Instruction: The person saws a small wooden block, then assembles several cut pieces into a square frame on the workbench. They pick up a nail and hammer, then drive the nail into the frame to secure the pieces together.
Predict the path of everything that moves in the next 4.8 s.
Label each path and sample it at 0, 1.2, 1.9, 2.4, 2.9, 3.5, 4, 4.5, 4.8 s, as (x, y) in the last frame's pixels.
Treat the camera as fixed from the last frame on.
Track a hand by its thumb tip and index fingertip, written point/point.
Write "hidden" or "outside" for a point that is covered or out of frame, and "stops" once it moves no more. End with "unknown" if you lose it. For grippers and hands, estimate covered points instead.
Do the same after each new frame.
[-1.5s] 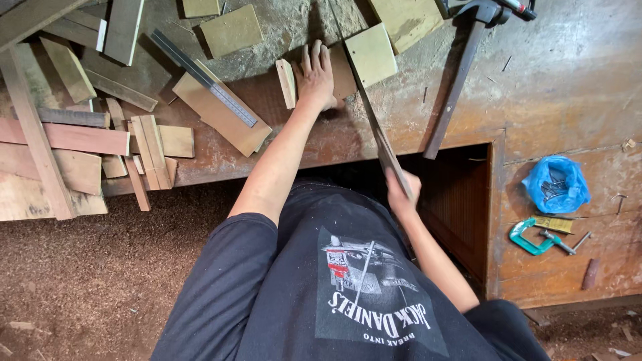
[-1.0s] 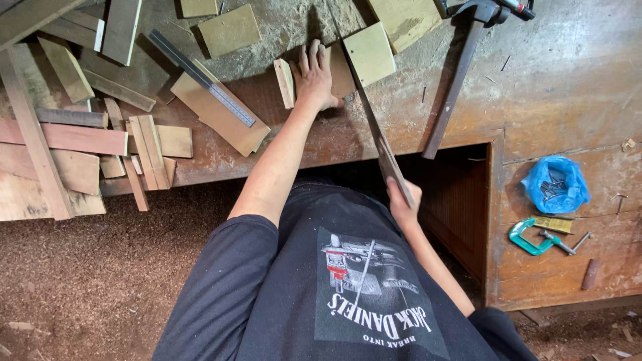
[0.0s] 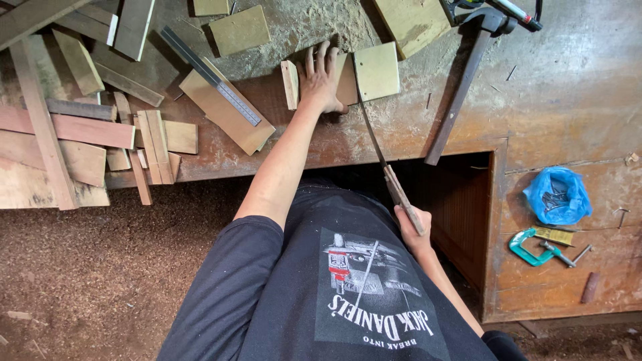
hand saw: (382, 160) (375, 127) (373, 132) (372, 141) (379, 165) (376, 154) (379, 147) (373, 114) (388, 161)
plywood piece with holes: (369, 72) (372, 60) (373, 65) (374, 67) (375, 67) (365, 64) (366, 61) (373, 56) (369, 57)
left hand: (344, 115)/(329, 46) (345, 107)/(328, 42) (342, 107)/(330, 44) (340, 108)/(333, 45) (347, 114)/(337, 47) (341, 112)/(325, 43) (343, 109)/(324, 45) (336, 94)/(328, 38) (347, 107)/(326, 42)
right hand: (397, 206)/(398, 212) (382, 167)/(384, 176) (379, 170)/(381, 178) (376, 184)/(376, 193) (383, 209)/(383, 217) (389, 201)/(390, 211) (394, 196)/(394, 205) (386, 160)/(388, 170) (402, 210)/(402, 217)

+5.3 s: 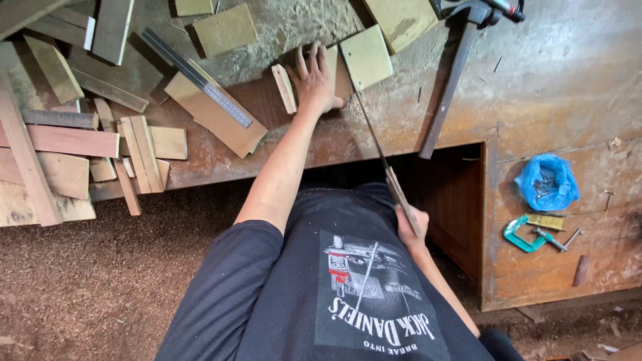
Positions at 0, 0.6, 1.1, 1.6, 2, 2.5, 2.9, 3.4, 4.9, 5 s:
hand saw: (384, 163) (386, 163) (378, 146) (368, 122) (372, 131) (385, 151) (385, 160) (379, 142) (370, 115) (372, 107)
plywood piece with holes: (361, 59) (355, 57) (355, 55) (357, 57) (354, 54) (350, 52) (353, 58) (354, 52) (356, 43) (358, 36)
left hand: (341, 105)/(318, 44) (338, 106)/(310, 45) (335, 102)/(313, 41) (332, 103)/(313, 42) (336, 106)/(311, 44) (336, 105)/(306, 44) (338, 110)/(310, 48) (331, 106)/(310, 44) (334, 95)/(311, 36) (328, 85)/(307, 29)
right hand: (399, 202)/(398, 201) (403, 205)/(402, 205) (394, 189)/(395, 197) (383, 162)/(386, 170) (393, 174)/(397, 183) (403, 195)/(404, 203) (402, 201)/(402, 205) (396, 183)/(398, 189) (390, 160)/(393, 171) (386, 151)/(390, 161)

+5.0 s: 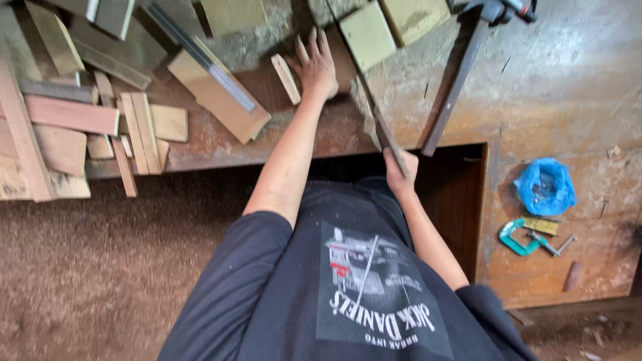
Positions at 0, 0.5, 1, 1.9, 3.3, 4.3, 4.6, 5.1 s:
hand saw: (373, 108) (396, 145) (465, 121) (479, 116) (507, 97) (488, 78) (448, 79) (404, 60)
plywood piece with holes: (365, 37) (360, 42) (387, 42) (427, 133) (425, 123) (448, 102) (380, 120) (366, 107)
square plywood piece: hidden hidden hidden hidden hidden (211, 258) (287, 192) (314, 134)
left hand: (330, 84)/(315, 25) (342, 91)/(315, 30) (360, 97)/(332, 33) (376, 183)/(369, 93) (386, 175)/(356, 101) (336, 162)/(301, 102) (321, 138)/(314, 127) (315, 122)/(307, 109)
right hand: (384, 153)/(387, 163) (422, 201)/(424, 212) (455, 180)/(452, 197) (452, 135)/(473, 139) (469, 116)/(487, 133) (471, 116)/(483, 131) (409, 127)/(429, 133) (385, 119)/(378, 99)

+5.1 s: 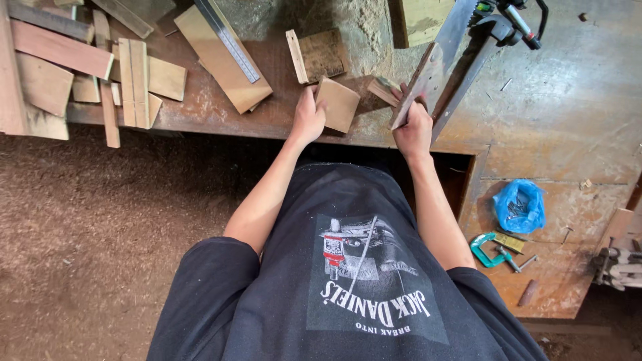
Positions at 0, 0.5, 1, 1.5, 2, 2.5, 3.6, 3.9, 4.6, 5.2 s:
hand saw: (438, 50) (404, 37) (408, 51) (408, 69) stops
plywood piece with holes: (385, 93) (363, 88) (359, 95) (335, 97) (339, 125) (379, 88) (297, 113) stops
square plywood piece: (337, 104) (332, 73) (308, 105) (308, 105) (308, 105) (311, 112) (275, 163) (284, 152) (267, 168) (237, 189)
left hand: (324, 102)/(318, 88) (333, 102)/(315, 68) (356, 93)/(343, 81) (332, 97)/(325, 78) (338, 120)/(330, 110) (339, 135)/(294, 89) (339, 108)/(307, 51) (337, 98)/(315, 55) (319, 103)/(323, 72) (293, 116)/(290, 102)
right hand: (396, 111)/(395, 90) (368, 112)/(377, 100) (415, 126)/(423, 101) (346, 105)/(382, 54) (351, 137)/(355, 103) (390, 106)/(395, 90) (333, 147)/(328, 93) (345, 139)/(341, 99) (345, 154)/(336, 117) (331, 160)/(316, 115)

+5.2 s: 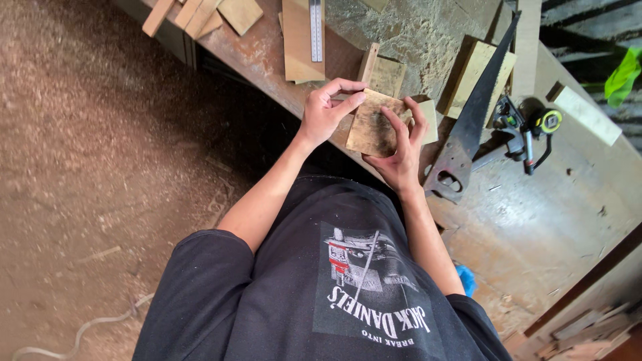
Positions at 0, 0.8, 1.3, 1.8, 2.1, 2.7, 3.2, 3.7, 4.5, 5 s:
square plywood piece: (377, 123) (417, 143) (450, 141) (389, 100) (372, 106) (386, 96) (377, 83) (378, 84) (387, 80) (389, 77)
L-shaped plywood corner: (380, 73) (380, 73) (374, 36) (331, 63) (320, 89) (338, 85) (344, 99) (341, 102) (354, 98) (364, 102)
left hand: (361, 97)/(365, 84) (344, 79)/(315, 34) (328, 63)/(336, 32) (330, 123)/(317, 90) (346, 144)/(324, 103) (341, 105)/(330, 93) (368, 95)/(383, 79) (366, 93)/(377, 78) (363, 96)/(371, 77) (361, 90)/(368, 76)
right hand: (363, 155)/(386, 109) (425, 153)/(429, 144) (446, 162)/(460, 152) (398, 124)/(404, 114) (388, 127)/(394, 115) (393, 116)/(405, 112) (387, 109)/(392, 92) stops

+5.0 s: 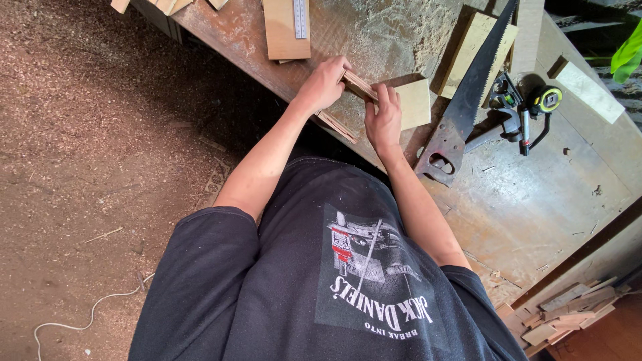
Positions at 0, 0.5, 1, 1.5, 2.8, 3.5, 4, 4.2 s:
plywood piece with holes: (414, 102) (414, 102) (414, 102) (414, 102) (366, 123) (436, 105) (423, 109) (419, 108)
square plywood piece: (360, 86) (364, 91) (366, 90) (363, 85) (337, 90) (351, 68) (373, 79) (371, 80)
L-shaped plywood corner: (329, 120) (331, 122) (343, 110) (337, 106) (310, 125) (323, 110) (338, 115) (337, 116)
left hand: (340, 85)/(347, 69) (347, 84)/(347, 61) (350, 107)/(350, 66) (345, 114)/(339, 55) (307, 91)/(309, 78) (324, 70)/(326, 75) (347, 78)/(344, 79) (346, 80)/(343, 80)
right hand: (371, 103)/(373, 89) (369, 102)/(376, 94) (381, 104)/(380, 92) (379, 102)/(376, 99) (372, 113)/(373, 94) (420, 117)/(438, 112) (396, 118)/(418, 110) (397, 122)/(415, 111)

